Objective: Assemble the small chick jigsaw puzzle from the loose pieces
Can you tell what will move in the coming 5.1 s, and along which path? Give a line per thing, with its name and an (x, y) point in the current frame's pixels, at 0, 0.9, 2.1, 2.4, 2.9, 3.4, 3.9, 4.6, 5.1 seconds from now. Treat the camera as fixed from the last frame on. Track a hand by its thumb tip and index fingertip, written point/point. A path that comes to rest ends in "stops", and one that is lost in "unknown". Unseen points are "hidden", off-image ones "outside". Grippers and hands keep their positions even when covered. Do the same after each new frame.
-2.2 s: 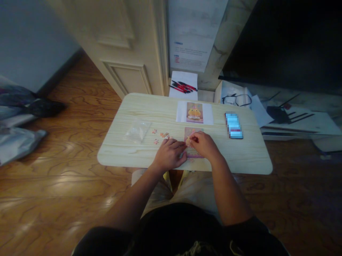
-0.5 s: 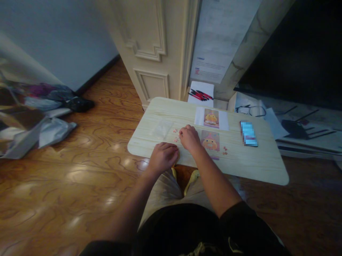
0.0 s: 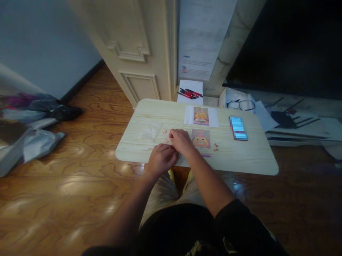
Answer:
orange and pink jigsaw piece: (170, 135) (200, 140) (209, 139) (210, 144) (209, 143) (208, 145) hidden hidden hidden
left hand: (176, 154)/(177, 153) (197, 156)/(199, 146) (197, 155)/(199, 147) (195, 153)/(196, 148) (194, 152)/(195, 146) (197, 155)/(198, 149) (197, 156)/(199, 149) (193, 166)/(194, 162) (195, 166)/(197, 157)
right hand: (173, 137)/(170, 137) (204, 141)/(199, 141) (210, 140)/(209, 140) (212, 144)/(210, 142) (211, 144)/(209, 143) (210, 149)/(206, 147) (206, 153)/(204, 147) (201, 160)/(200, 159) (205, 158)/(203, 157)

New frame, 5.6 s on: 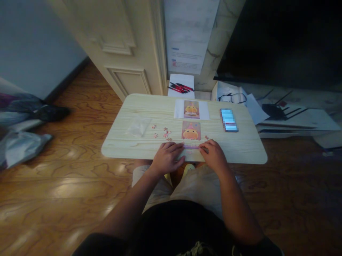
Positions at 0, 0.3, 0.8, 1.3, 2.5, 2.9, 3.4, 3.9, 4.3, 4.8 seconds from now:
pink jigsaw piece: (169, 139) (169, 139) (169, 139) (169, 139) (169, 139) (169, 139) (176, 139) (182, 140) stops
left hand: (183, 158)/(186, 149) (184, 157)/(186, 148) (184, 158)/(185, 150) (174, 155)/(175, 154) (188, 164)/(191, 155) (187, 164)/(192, 154) (182, 153)/(184, 145) stops
right hand: (201, 148)/(199, 148) (201, 148)/(199, 147) (201, 149)/(199, 148) (177, 136)/(175, 135) (186, 138)/(183, 140) (187, 138)/(184, 140) (193, 136)/(190, 132) (188, 136)/(185, 135) (186, 140)/(185, 140) (186, 140)/(184, 140)

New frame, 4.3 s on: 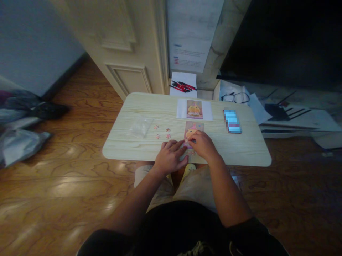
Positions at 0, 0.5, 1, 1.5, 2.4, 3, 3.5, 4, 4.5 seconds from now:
left hand: (187, 157)/(188, 149) (186, 157)/(187, 148) (187, 157)/(187, 145) (187, 157)/(187, 145) (185, 156)/(188, 143) (185, 158)/(189, 149) (185, 158)/(188, 149) (170, 145)/(170, 139) (159, 140)/(160, 138)
right hand: (190, 141)/(188, 141) (189, 141)/(187, 141) (189, 139)/(187, 139) (193, 140)/(186, 137) (217, 142)/(211, 138) (210, 146)/(208, 144) (211, 145)/(209, 142) (196, 141)/(192, 140) (168, 135)/(166, 137)

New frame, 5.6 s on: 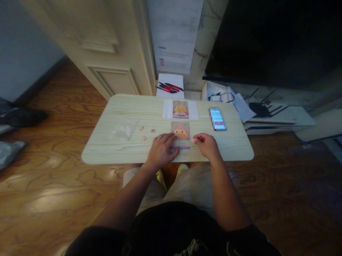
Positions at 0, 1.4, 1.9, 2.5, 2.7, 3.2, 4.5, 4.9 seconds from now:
right hand: (193, 139)/(193, 138) (201, 144)/(199, 142) (196, 145)/(195, 145) (192, 143)/(190, 142) (192, 144)/(190, 142) (193, 143)/(189, 143) (190, 142)/(189, 142) (191, 142)/(192, 142)

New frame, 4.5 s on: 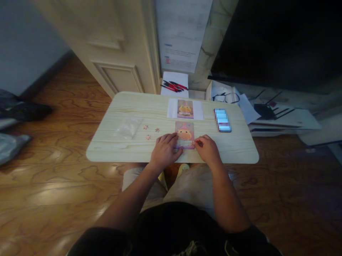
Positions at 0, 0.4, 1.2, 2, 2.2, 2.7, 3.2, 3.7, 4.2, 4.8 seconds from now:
pink jigsaw piece: (201, 138) (201, 138) (201, 138) (201, 138) (201, 138) (201, 138) (201, 138) (201, 138) (200, 139) (192, 142)
left hand: (181, 148)/(180, 138) (181, 148)/(180, 137) (184, 165)/(195, 155) (184, 166)/(193, 154) (184, 166)/(193, 154) (186, 162)/(190, 150) (175, 155)/(175, 140) (181, 155)/(181, 153) (184, 157)/(187, 148) (185, 159)/(187, 149)
right hand: (195, 143)/(193, 143) (195, 142)/(197, 143) (196, 142)/(197, 143) (193, 143)/(196, 143) (192, 143)/(195, 144) (191, 147)/(188, 143) (205, 149)/(203, 145) (210, 148)/(209, 146) (201, 138)/(199, 139) (194, 142)/(191, 141)

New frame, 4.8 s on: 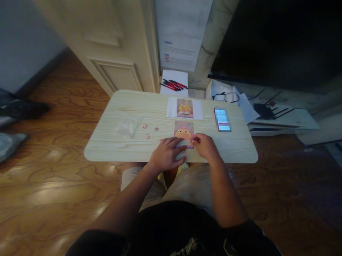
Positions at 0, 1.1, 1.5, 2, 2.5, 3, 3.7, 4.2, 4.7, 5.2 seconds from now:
red and orange jigsaw piece: hidden hidden hidden (201, 145) (199, 147) (197, 139) (182, 138) (178, 140) stops
left hand: (184, 158)/(187, 148) (185, 161)/(188, 149) (183, 157)/(188, 146) (175, 160)/(177, 156) (184, 162)/(186, 153) (183, 165)/(186, 160) (177, 157)/(180, 151) stops
right hand: (194, 141)/(191, 140) (192, 139)/(193, 141) (196, 138)/(197, 139) (203, 146)/(201, 145) (202, 147)/(201, 146) (199, 142)/(196, 140) (185, 141)/(181, 138) (181, 141)/(176, 140) (181, 141)/(176, 141) (181, 142)/(180, 143)

